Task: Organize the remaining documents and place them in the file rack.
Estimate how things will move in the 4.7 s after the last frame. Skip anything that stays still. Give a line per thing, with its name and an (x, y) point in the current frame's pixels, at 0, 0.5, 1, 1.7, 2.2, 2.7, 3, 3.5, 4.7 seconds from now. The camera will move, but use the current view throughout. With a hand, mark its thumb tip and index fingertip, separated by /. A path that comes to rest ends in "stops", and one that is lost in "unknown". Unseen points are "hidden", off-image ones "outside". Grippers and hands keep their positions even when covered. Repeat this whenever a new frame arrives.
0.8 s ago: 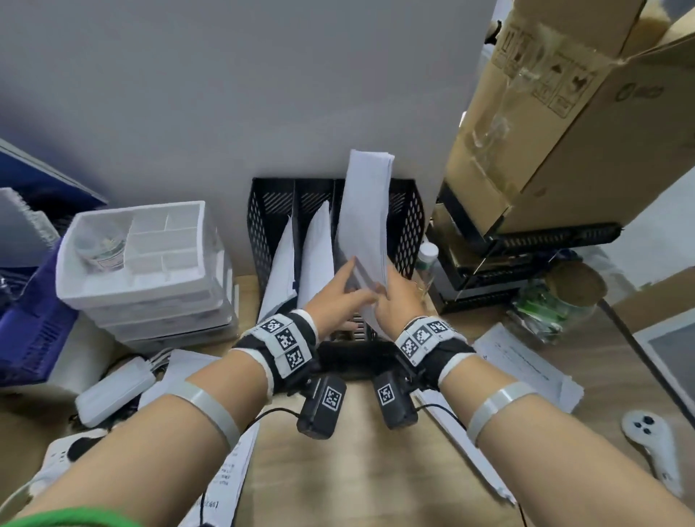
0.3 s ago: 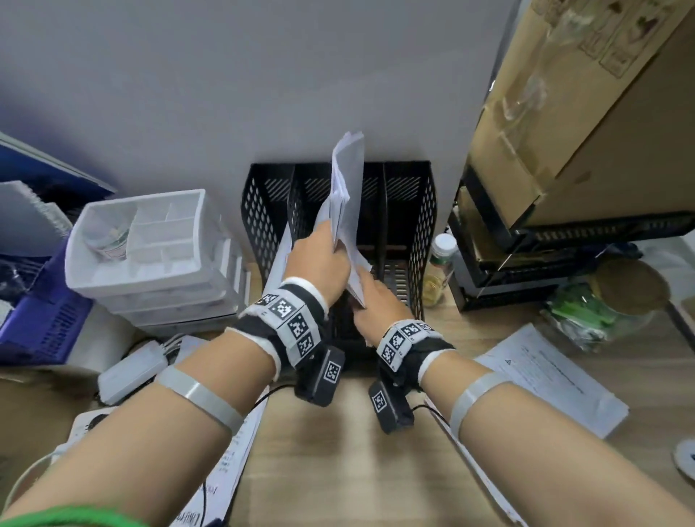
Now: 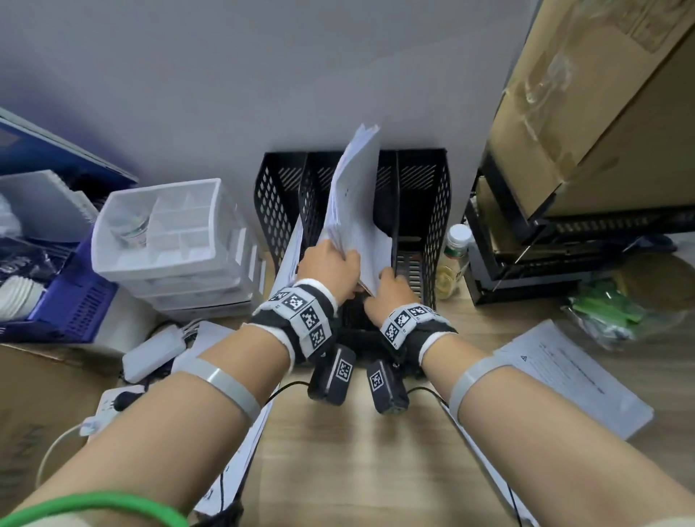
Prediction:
folded stack of white papers: (355, 206) (374, 269) stops
printed document with bold Chinese headings: (239, 446) (239, 446) (212, 412) (239, 500) (408, 469) (526, 422) (536, 405) (538, 436) (463, 222)
white printed sheets with small pictures: (576, 378) (576, 378) (576, 378) (576, 378) (576, 378) (576, 378) (576, 378) (594, 422) hidden
left hand: (355, 250)/(347, 267) (297, 317)/(295, 339) (182, 420)/(184, 398) (267, 441)/(299, 385) (405, 404)/(407, 416) (486, 385)/(484, 370) (492, 365)/(498, 350) (502, 393)/(480, 362) (482, 272)/(454, 213)
right hand: (371, 300)/(381, 282) (344, 371)/(344, 363) (230, 470)/(255, 447) (290, 438)/(285, 425) (513, 502)/(521, 494) (589, 450)/(579, 438) (600, 461)/(593, 442) (597, 474)/(588, 451) (464, 314)/(445, 253)

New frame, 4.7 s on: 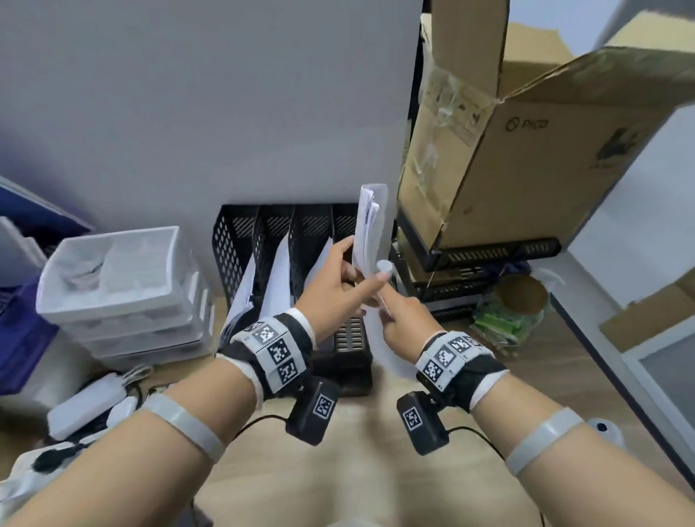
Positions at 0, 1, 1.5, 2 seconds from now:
printed document with bold Chinese headings: (371, 241) (341, 219) (354, 228) (354, 254)
left hand: (386, 273)/(367, 237) (346, 225)/(332, 218) (341, 263)/(335, 256) (348, 274)/(337, 293)
right hand: (384, 315)/(366, 271) (344, 294)/(336, 258) (342, 315)/(350, 306) (353, 321)/(353, 313)

